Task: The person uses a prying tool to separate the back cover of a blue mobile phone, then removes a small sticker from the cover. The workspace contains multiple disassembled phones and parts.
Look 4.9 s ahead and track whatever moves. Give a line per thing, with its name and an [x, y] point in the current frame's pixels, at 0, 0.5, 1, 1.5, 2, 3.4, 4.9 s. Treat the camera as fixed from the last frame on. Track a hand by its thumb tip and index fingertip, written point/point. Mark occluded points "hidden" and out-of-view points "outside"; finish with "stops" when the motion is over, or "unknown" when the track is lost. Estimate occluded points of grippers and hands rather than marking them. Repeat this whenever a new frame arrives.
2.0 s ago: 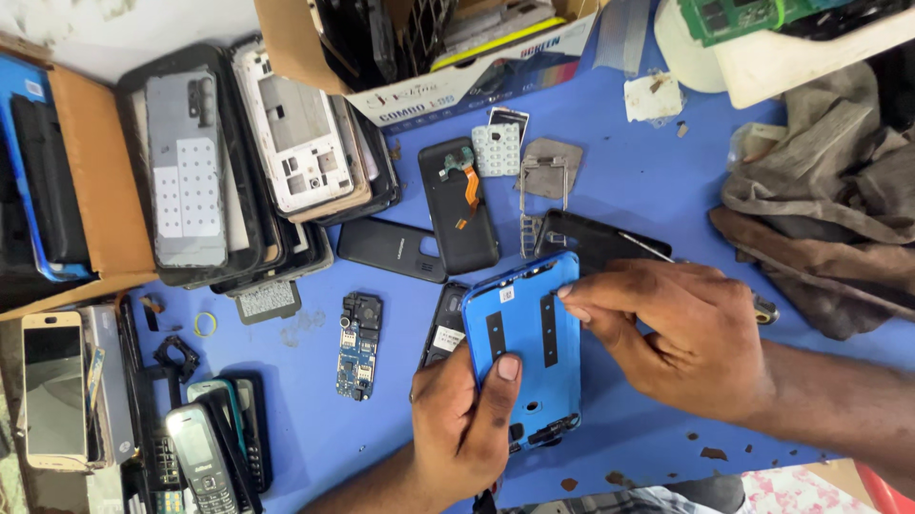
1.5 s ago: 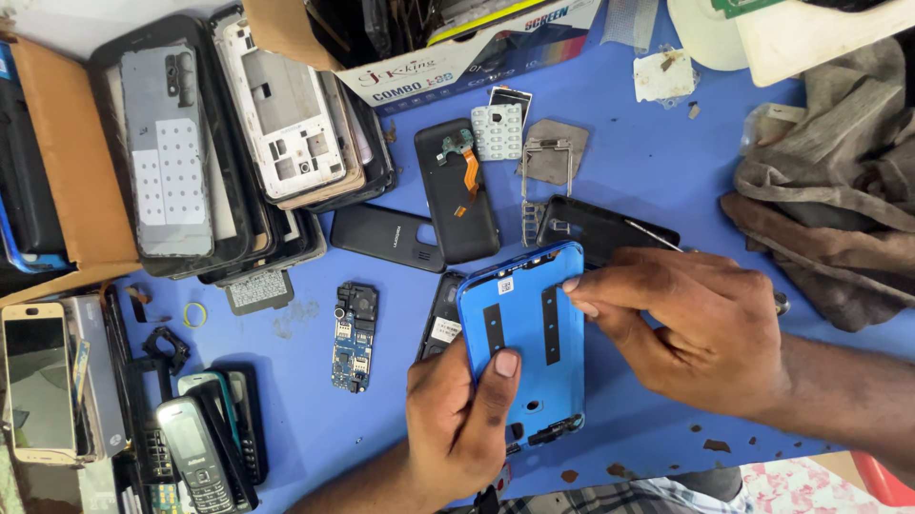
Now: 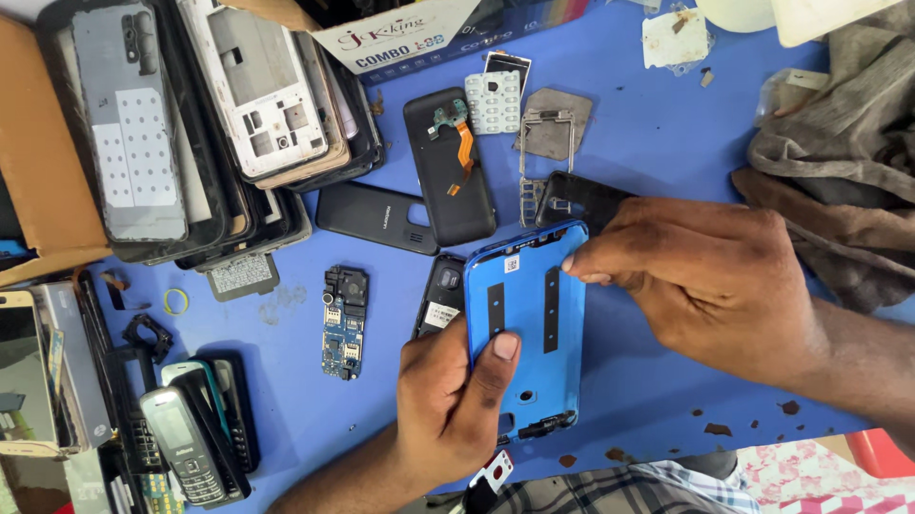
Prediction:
blue phone back cover: [525, 336] [527, 338] [536, 338] [530, 332] [534, 330] [537, 324] [548, 325]
left hand: [505, 339]/[524, 328] [510, 342]/[528, 333] [518, 347]/[533, 340] [512, 339]/[527, 320] [515, 339]/[533, 319] [519, 334]/[519, 341] [526, 347]/[534, 313]
right hand: [618, 257]/[586, 259] [610, 260]/[589, 262] [627, 250]/[598, 260] [607, 236]/[600, 242] [591, 250]/[587, 254] [628, 246]/[602, 253] [596, 259]/[610, 270]

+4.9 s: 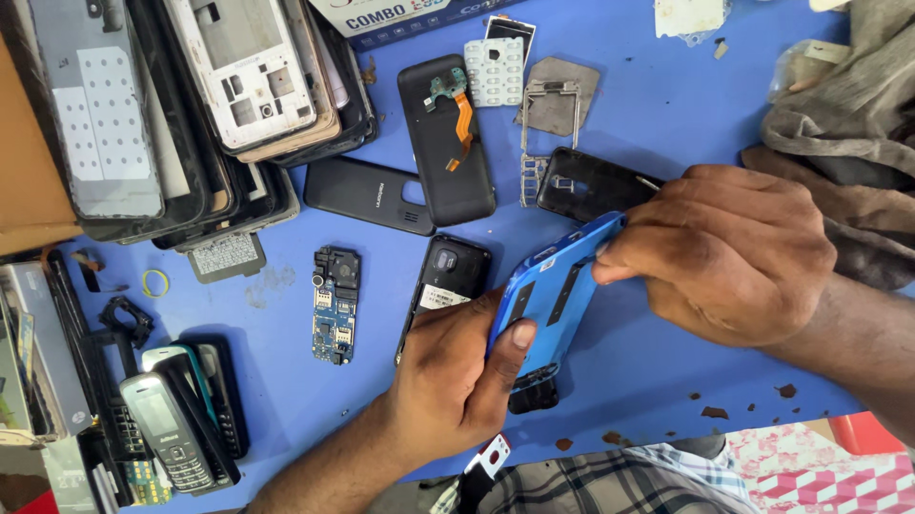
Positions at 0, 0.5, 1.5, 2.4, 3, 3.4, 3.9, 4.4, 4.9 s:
blue phone back cover: [550, 303] [551, 303] [560, 307] [549, 295] [547, 301] [547, 299] [526, 301] [527, 308] [524, 313]
black sticker strip: [565, 293] [568, 293] hidden hidden [561, 294] [561, 293] [549, 280] stops
left hand: [527, 326]/[535, 291] [523, 326]/[529, 313] [524, 335]/[536, 293] [522, 334]/[526, 289] [520, 332]/[523, 295] [516, 331]/[522, 294] [505, 311]/[512, 314] [507, 313]/[526, 300] [503, 308]/[523, 284]
right hand: [604, 233]/[621, 246] [585, 268]/[625, 252] [601, 262]/[632, 258] [621, 236]/[604, 243] [631, 234]/[636, 238] [601, 256]/[625, 250] [612, 243]/[630, 234] [602, 251]/[609, 243] [591, 255]/[594, 241]

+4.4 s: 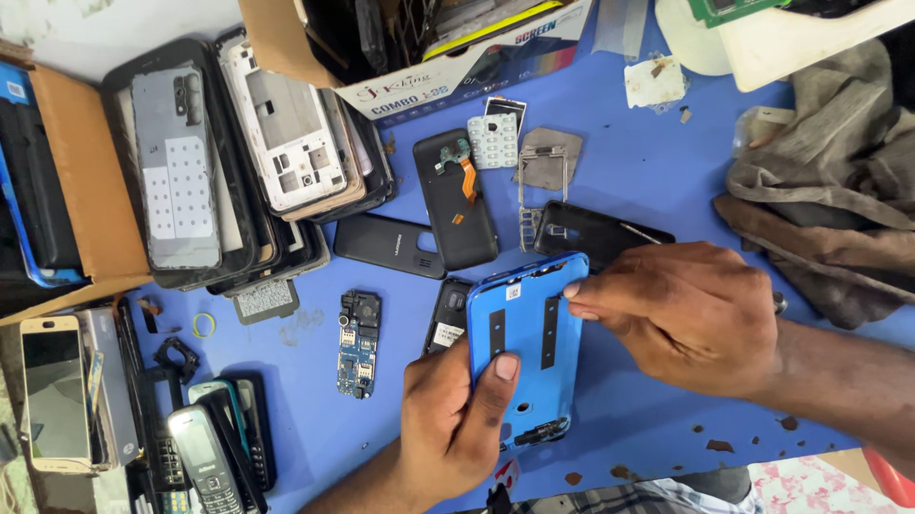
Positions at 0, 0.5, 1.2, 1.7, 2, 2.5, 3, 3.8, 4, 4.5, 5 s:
right hand: [584, 298]/[587, 291] [577, 302]/[577, 290] [600, 284]/[569, 289] [604, 285]/[576, 290] [614, 276]/[585, 293] [597, 268]/[580, 271] [589, 291]/[585, 284] [568, 306]/[567, 295] [562, 324]/[560, 295] [586, 279]/[575, 282] [585, 249]/[579, 266]

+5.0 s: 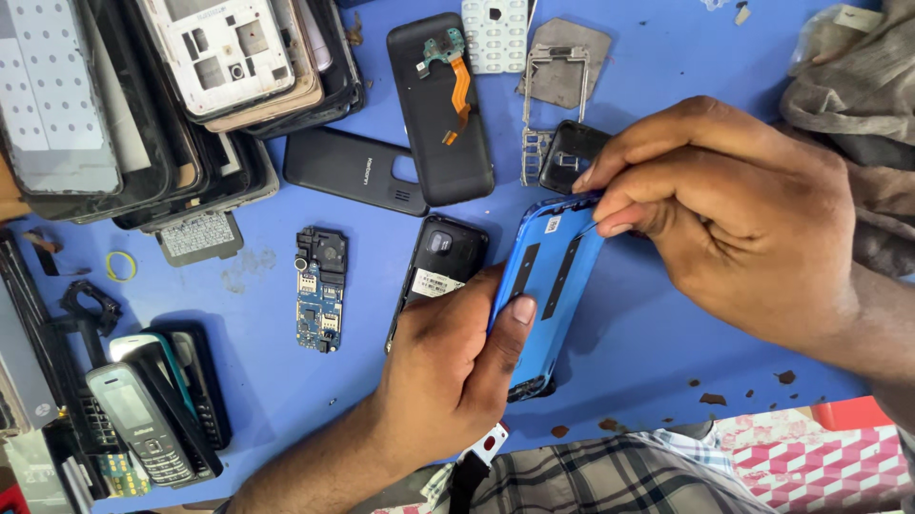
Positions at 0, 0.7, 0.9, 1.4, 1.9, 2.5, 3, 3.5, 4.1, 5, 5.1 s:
small thin prying tool: [589, 228] [592, 240] [593, 243] [592, 234] hidden hidden hidden [602, 239] [595, 240] [591, 248] [600, 255]
left hand: [528, 304]/[535, 287] [521, 303]/[515, 311] [516, 299]/[510, 312] [521, 315]/[519, 303] [528, 314]/[530, 283] [530, 322]/[533, 285] [531, 323]/[540, 290] [522, 305]/[520, 309] [527, 309]/[535, 295] [528, 307]/[532, 294] [521, 306]/[526, 296]
right hand: [624, 169]/[617, 190] [611, 210]/[597, 226] [612, 195]/[622, 207] [598, 199]/[614, 210] [599, 194]/[612, 204] [621, 219]/[606, 233] [614, 227]/[594, 233] [620, 193]/[635, 214] [609, 200]/[622, 212] [612, 208]/[622, 221] [615, 208]/[622, 222]

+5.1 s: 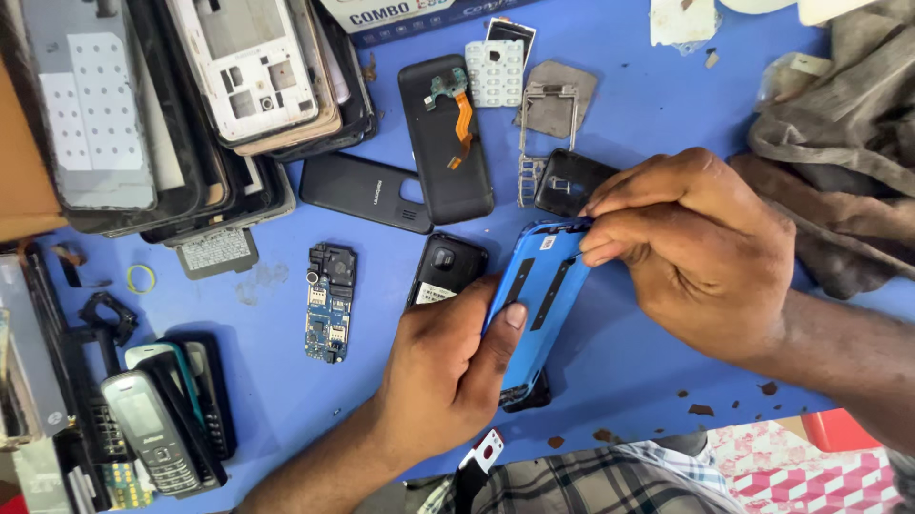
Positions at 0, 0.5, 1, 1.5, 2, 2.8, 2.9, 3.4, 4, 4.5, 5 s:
blue phone back cover: [538, 306] [536, 310] [564, 338] [571, 350] [573, 355] [511, 313] [511, 308] [511, 304] [513, 335] [523, 317] [557, 323]
black sticker strip: [552, 293] [551, 300] hidden hidden hidden [537, 288] [537, 283] [535, 281] [531, 308] [528, 335] hidden
small thin prying tool: [583, 263] [624, 296] hidden hidden hidden [590, 236] [584, 234] hidden hidden hidden hidden
left hand: [517, 311]/[521, 303] [502, 330]/[512, 308] [526, 365]/[533, 304] [533, 360]/[540, 305] [534, 363]/[543, 310] [499, 312]/[478, 265] [502, 310]/[478, 264] [492, 280]/[479, 257] [526, 349]/[506, 349] [506, 312]/[500, 300] [520, 267]/[520, 257]
right hand: [596, 224]/[602, 234] [623, 297]/[652, 292] [618, 299]/[641, 302] [603, 318]/[647, 310] [609, 310]/[643, 311] [678, 228]/[677, 242] [670, 223]/[677, 220] [595, 245]/[576, 222] [552, 338]/[578, 329] [544, 318]/[571, 314] [548, 277]/[587, 293]

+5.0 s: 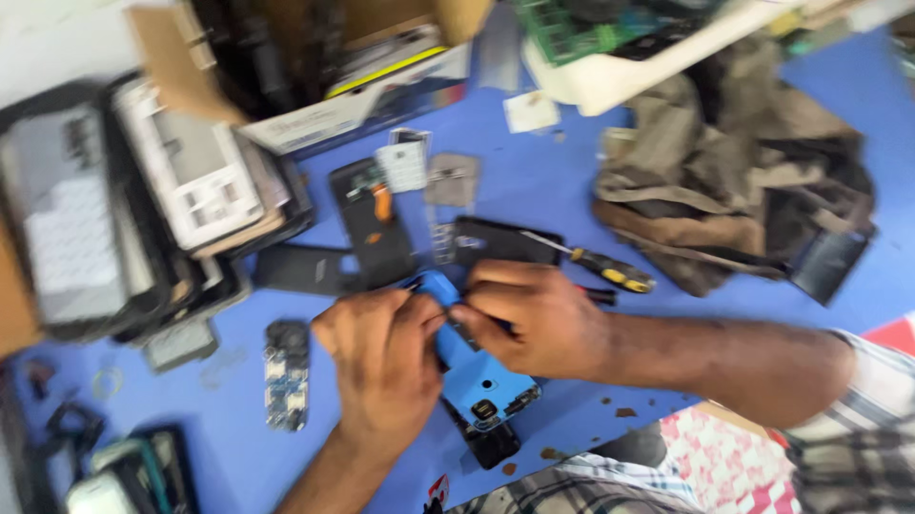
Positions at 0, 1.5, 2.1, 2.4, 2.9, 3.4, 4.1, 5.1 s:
blue phone back cover: [472, 354] [453, 351] [451, 340] [450, 329] [452, 322] [457, 311] [464, 290] [428, 349]
black sticker strip: hidden [451, 339] [464, 341] [470, 340] [477, 345] [485, 352] [319, 329] hidden
left hand: [434, 314]/[429, 305] [454, 354]/[435, 345] [463, 371]/[459, 366] [470, 372]/[466, 371] [476, 375]/[471, 383] [487, 400]/[477, 390] [302, 322]/[289, 319] [372, 320]/[379, 297]
right hand: [457, 318]/[491, 324] [464, 302]/[476, 312] [463, 290]/[480, 299] [464, 281]/[487, 294] [465, 270]/[493, 285] [477, 252]/[504, 274] [481, 245]/[521, 264] [455, 261]/[453, 259]

